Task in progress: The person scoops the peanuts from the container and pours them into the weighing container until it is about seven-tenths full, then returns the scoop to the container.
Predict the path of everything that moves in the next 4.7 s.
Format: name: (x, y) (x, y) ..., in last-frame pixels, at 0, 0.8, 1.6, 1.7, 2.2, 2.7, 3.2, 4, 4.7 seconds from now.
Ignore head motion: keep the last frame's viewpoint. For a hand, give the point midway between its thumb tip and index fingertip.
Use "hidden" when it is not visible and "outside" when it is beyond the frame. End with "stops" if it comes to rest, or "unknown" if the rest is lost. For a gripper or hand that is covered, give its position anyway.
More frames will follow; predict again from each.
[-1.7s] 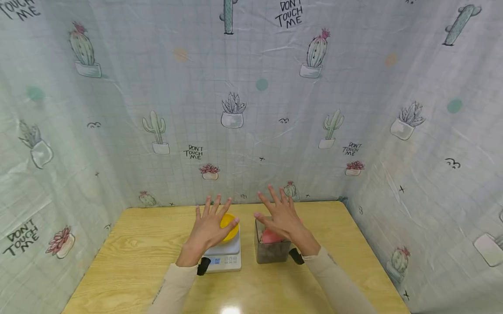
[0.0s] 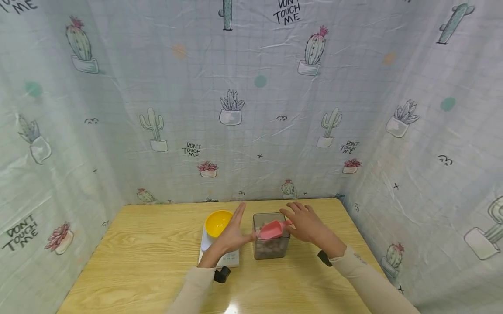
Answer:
pink plastic scoop: (272, 230) (270, 232) (276, 219) (278, 219) (275, 227) (276, 228) (270, 229) (268, 228) (271, 223)
left hand: (251, 218) (259, 230) (259, 227) stops
right hand: (281, 220) (279, 227) (285, 215) (286, 215) (282, 224) (281, 226) (276, 229) (276, 229) (279, 224)

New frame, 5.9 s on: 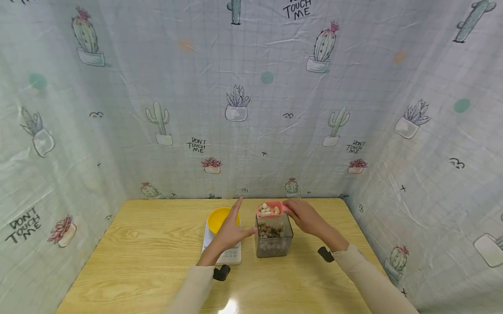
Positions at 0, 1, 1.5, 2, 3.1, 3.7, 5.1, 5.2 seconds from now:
pink plastic scoop: (271, 209) (242, 208) (236, 213) (234, 214) (250, 207) (271, 209) (280, 224) (279, 225)
left hand: (248, 212) (217, 221) (218, 224) (218, 225) (220, 215) (248, 216) (263, 226) (263, 226)
right hand: (280, 210) (250, 207) (244, 211) (240, 209) (261, 207) (283, 212) (287, 221) (285, 222)

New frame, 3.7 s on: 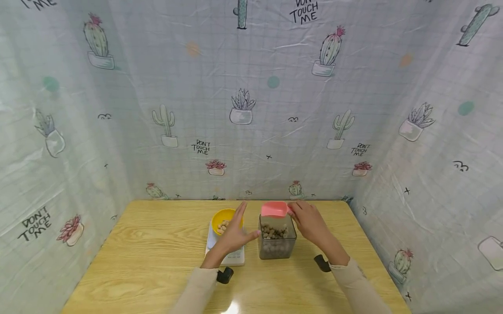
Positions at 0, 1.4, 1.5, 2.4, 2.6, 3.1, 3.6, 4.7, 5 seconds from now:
pink plastic scoop: (275, 209) (283, 224) (282, 225) (273, 223) (272, 223) (275, 220) (278, 217) (276, 201) (269, 199)
left hand: (252, 216) (266, 226) (266, 226) (265, 222) (264, 222) (264, 223) (264, 223) (240, 205) (231, 207)
right hand: (287, 212) (290, 221) (289, 222) (277, 222) (276, 223) (281, 221) (287, 218) (286, 202) (278, 200)

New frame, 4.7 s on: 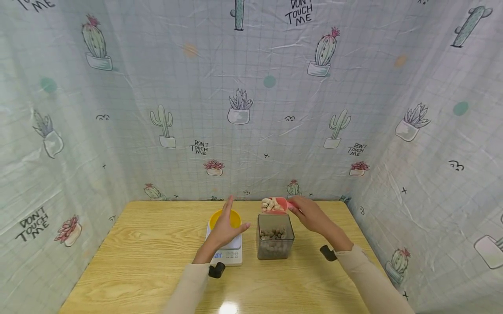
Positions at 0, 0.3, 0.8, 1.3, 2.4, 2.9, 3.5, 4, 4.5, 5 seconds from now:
pink plastic scoop: (276, 205) (268, 203) (254, 204) (245, 207) (242, 211) (245, 207) (259, 203) (273, 208) (281, 216) (279, 223)
left hand: (239, 209) (230, 212) (220, 219) (221, 223) (218, 225) (216, 218) (225, 211) (242, 211) (259, 220) (265, 228)
right hand: (285, 206) (277, 204) (262, 206) (253, 208) (247, 208) (254, 207) (269, 206) (284, 212) (292, 218) (289, 222)

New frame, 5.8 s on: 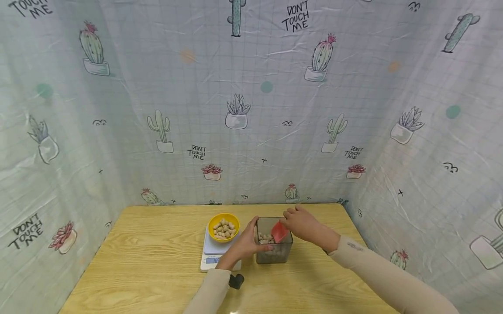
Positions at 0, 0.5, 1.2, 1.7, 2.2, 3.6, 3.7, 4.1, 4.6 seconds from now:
pink plastic scoop: (280, 230) (276, 232) (274, 235) (273, 237) (272, 237) (273, 232) (273, 231) (275, 226) (276, 214)
right hand: (284, 226) (279, 228) (280, 233) (279, 236) (278, 236) (281, 231) (281, 231) (285, 227) (286, 216)

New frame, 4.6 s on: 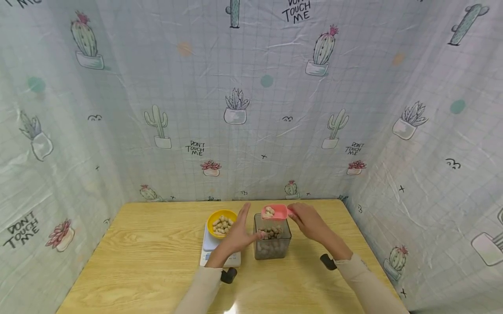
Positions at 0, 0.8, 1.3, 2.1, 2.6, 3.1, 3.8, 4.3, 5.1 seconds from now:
pink plastic scoop: (275, 212) (256, 202) (240, 207) (237, 213) (241, 206) (251, 205) (273, 210) (275, 221) (277, 222)
left hand: (255, 217) (225, 215) (217, 222) (216, 226) (216, 226) (220, 216) (250, 219) (260, 225) (260, 226)
right hand: (286, 214) (265, 204) (249, 206) (241, 208) (247, 201) (262, 206) (284, 212) (284, 221) (281, 217)

